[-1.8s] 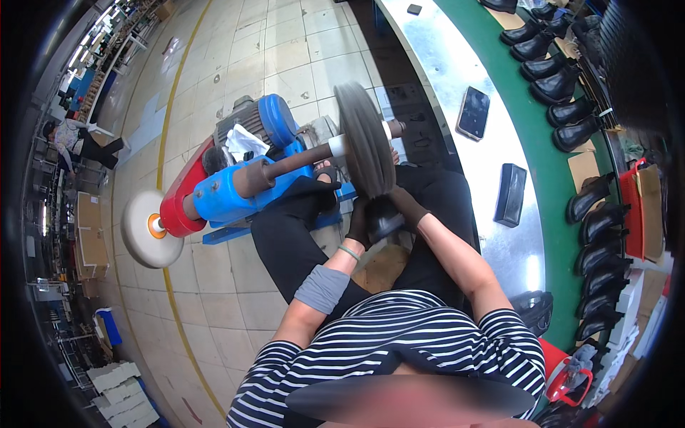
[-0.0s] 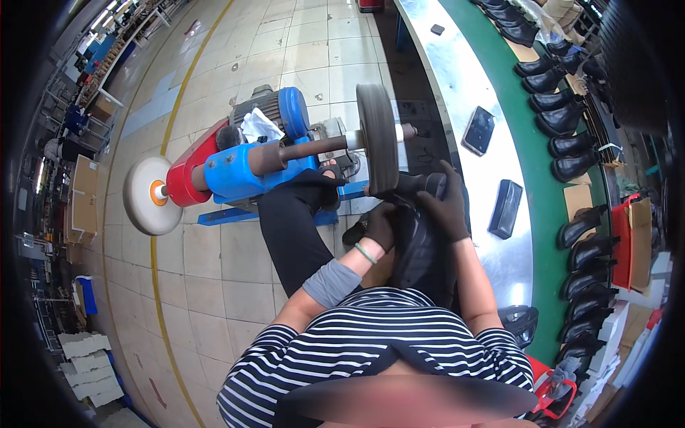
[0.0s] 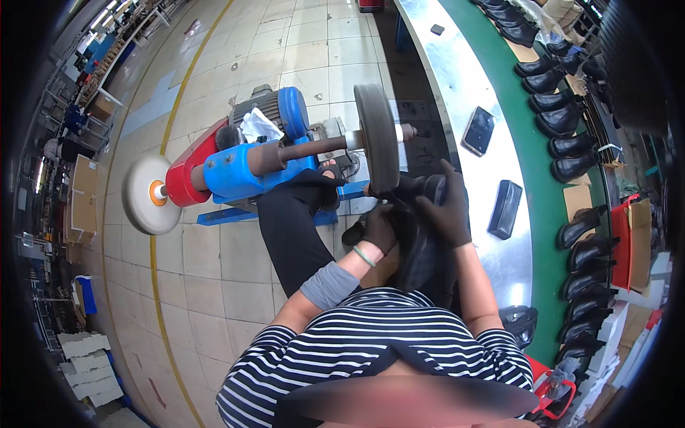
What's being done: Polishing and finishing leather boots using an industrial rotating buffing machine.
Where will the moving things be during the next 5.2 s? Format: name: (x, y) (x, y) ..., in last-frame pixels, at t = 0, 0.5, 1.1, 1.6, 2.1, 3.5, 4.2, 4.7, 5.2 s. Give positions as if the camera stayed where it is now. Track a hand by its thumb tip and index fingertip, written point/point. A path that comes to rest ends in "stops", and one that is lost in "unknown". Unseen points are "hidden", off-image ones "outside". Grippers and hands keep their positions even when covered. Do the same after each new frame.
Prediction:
black leather ankle boot: (418, 225) (401, 227) (406, 217) (406, 218) (383, 215) (591, 210) stops
black rectangular polishing wax block: (505, 209) (505, 209) (505, 209) (505, 209) (505, 209) (505, 209) (531, 204) (433, 192) (385, 198)
left hand: (391, 207)/(400, 202) (402, 199)/(413, 196) (405, 204)/(400, 202) (402, 197)/(403, 192) (377, 196)/(383, 190) (424, 226)/(431, 227) (400, 215)/(405, 214) (412, 242)/(414, 215) (396, 226)/(394, 219)
right hand: (423, 200)/(445, 165) (401, 255)/(417, 213) (410, 219)/(410, 188) (432, 218)/(422, 199) (414, 217)/(401, 203) (570, 214)/(560, 202) (532, 192)/(550, 202) (424, 196)/(438, 183) (380, 207)/(399, 185)

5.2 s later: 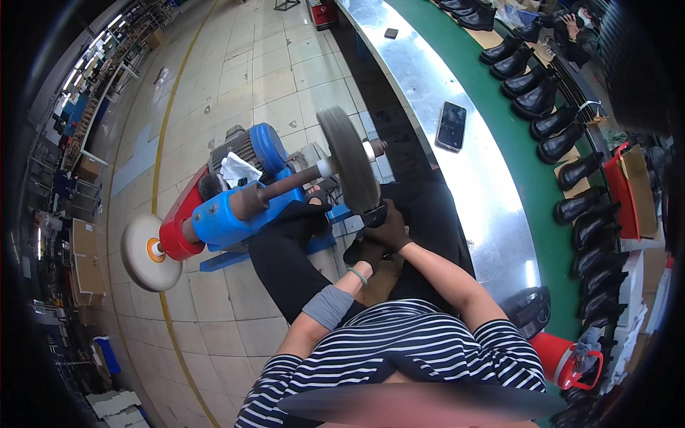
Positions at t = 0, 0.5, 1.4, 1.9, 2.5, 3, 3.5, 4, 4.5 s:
black leather ankle boot: (561, 143) (561, 143) (561, 143) (561, 143) (561, 143) (561, 143) (562, 149) (536, 138) (386, 232)
black rectangular polishing wax block: (374, 215) (382, 213) (382, 213) (380, 216) (493, 178) (487, 181) stops
left hand: (391, 240)/(387, 233) (392, 237)/(387, 227) (393, 237)/(389, 224) (393, 235)/(387, 223) (395, 241)/(392, 228) (387, 252)/(384, 246) (378, 256)/(375, 250) (385, 227)/(388, 224) (365, 198)/(374, 193)
right hand: (369, 227)/(383, 201) (372, 223)/(387, 198) (372, 225)/(387, 198) (371, 228)/(385, 201) (493, 161)/(495, 167) (533, 162)/(530, 158) (545, 158)/(554, 156) (576, 161)/(571, 148) (383, 175)/(370, 181)

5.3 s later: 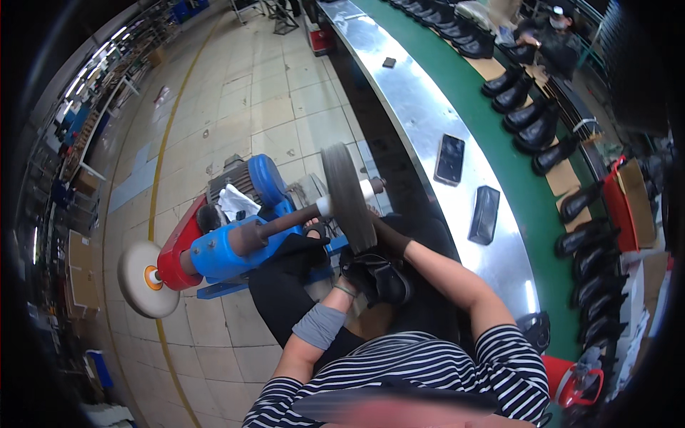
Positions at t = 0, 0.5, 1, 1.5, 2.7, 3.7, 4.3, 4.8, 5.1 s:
black leather ankle boot: (377, 274) (381, 267) (382, 273) (408, 263) (372, 280) (370, 275) (372, 284) (378, 272) (389, 278)
left hand: (351, 242)/(372, 238) (358, 236)/(376, 232) (362, 244)/(368, 241) (381, 256)/(380, 249) (359, 251)/(366, 248) (376, 277)/(385, 266) (356, 267)/(369, 266) (358, 253)/(369, 247) (372, 279)/(382, 271)
right hand: (375, 215)/(365, 220) (387, 200)/(373, 208) (385, 205)/(371, 216) (410, 285)/(408, 260) (400, 306)/(378, 265) (389, 252)/(376, 249) (387, 224)/(377, 233) (388, 209)/(376, 215) (380, 225)/(368, 217)

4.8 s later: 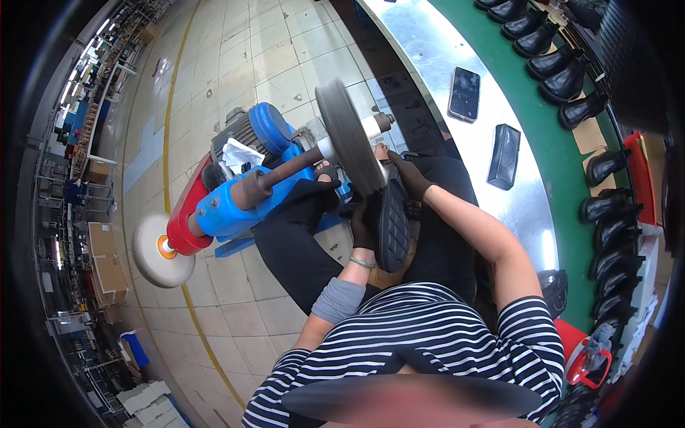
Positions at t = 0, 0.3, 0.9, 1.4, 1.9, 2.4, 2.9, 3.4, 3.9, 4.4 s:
black leather ankle boot: (390, 219) (400, 225) (411, 217) (415, 210) (422, 202) (410, 191) (405, 202) (436, 204) (597, 129) (610, 159)
left hand: (368, 200)/(381, 193) (385, 227)/(395, 218) (395, 205)/(405, 200) (392, 207)/(402, 201) (416, 185)/(419, 172) (394, 170)/(395, 155) (370, 189)/(383, 179) (380, 182)/(402, 169) (426, 207)/(445, 195) (401, 216)/(412, 214)
right hand: (398, 151)/(386, 158) (390, 168)/(377, 160) (415, 161)/(410, 149) (418, 218)/(425, 166) (444, 221)/(435, 195) (425, 192)/(409, 177) (426, 208)/(411, 188) (462, 220)/(470, 181) (595, 162)/(582, 137) (494, 163)/(526, 151)

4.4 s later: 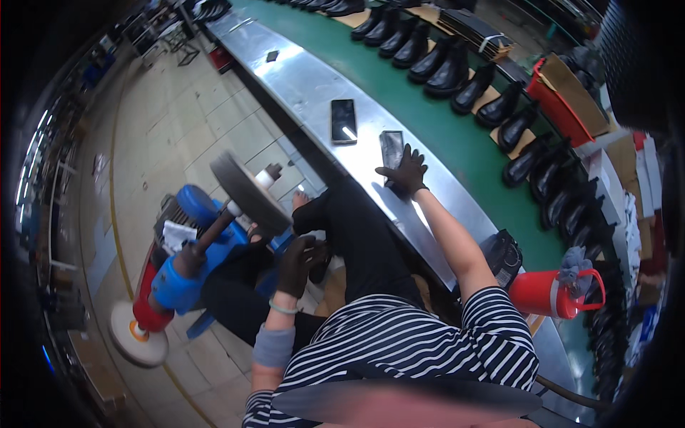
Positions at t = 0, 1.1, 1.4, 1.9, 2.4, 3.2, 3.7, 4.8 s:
black leather ankle boot: (472, 90) (472, 90) (472, 90) (472, 90) (472, 90) (472, 90) (463, 93) (315, 245)
black rectangular polishing wax block: (393, 157) (330, 184) (300, 229) (293, 233) (294, 234) (399, 177) stops
left hand: (300, 245)/(312, 240) (335, 220)/(326, 211) (316, 225)/(314, 222) (311, 230)/(301, 227) (315, 231)/(300, 226) (337, 239)/(339, 236) (331, 245)/(333, 243) (294, 234)/(309, 229)
right hand: (381, 168)/(408, 144) (344, 194)/(349, 176) (309, 243)/(308, 223) (295, 246)/(296, 230) (298, 244)/(299, 229) (399, 154)/(413, 146) (457, 100)/(458, 109) (307, 193)/(305, 191)

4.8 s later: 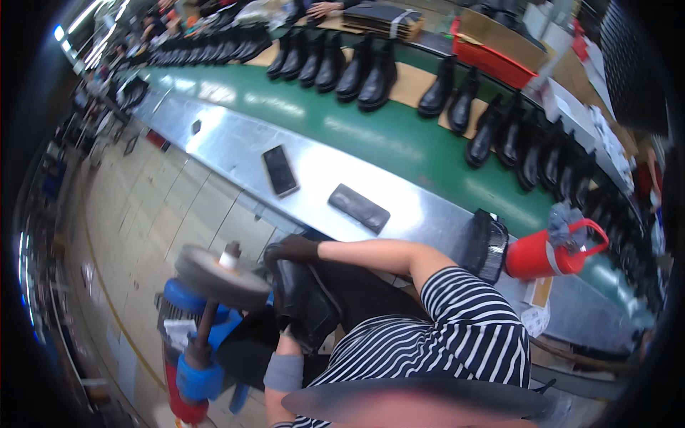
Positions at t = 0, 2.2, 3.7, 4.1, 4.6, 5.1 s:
black leather ankle boot: (303, 294) (304, 311) (277, 320) (288, 308) (288, 325) (287, 296)
left hand: (282, 288)/(296, 277) (281, 297)/(292, 287) (258, 299)/(261, 287) (276, 298)/(279, 286) (291, 315)/(302, 302) (277, 299)/(291, 285)
right hand: (279, 247)/(278, 244) (286, 282)/(283, 281) (312, 315)/(269, 303) (341, 303)/(289, 284) (317, 283)/(306, 282) (292, 271)/(292, 278)

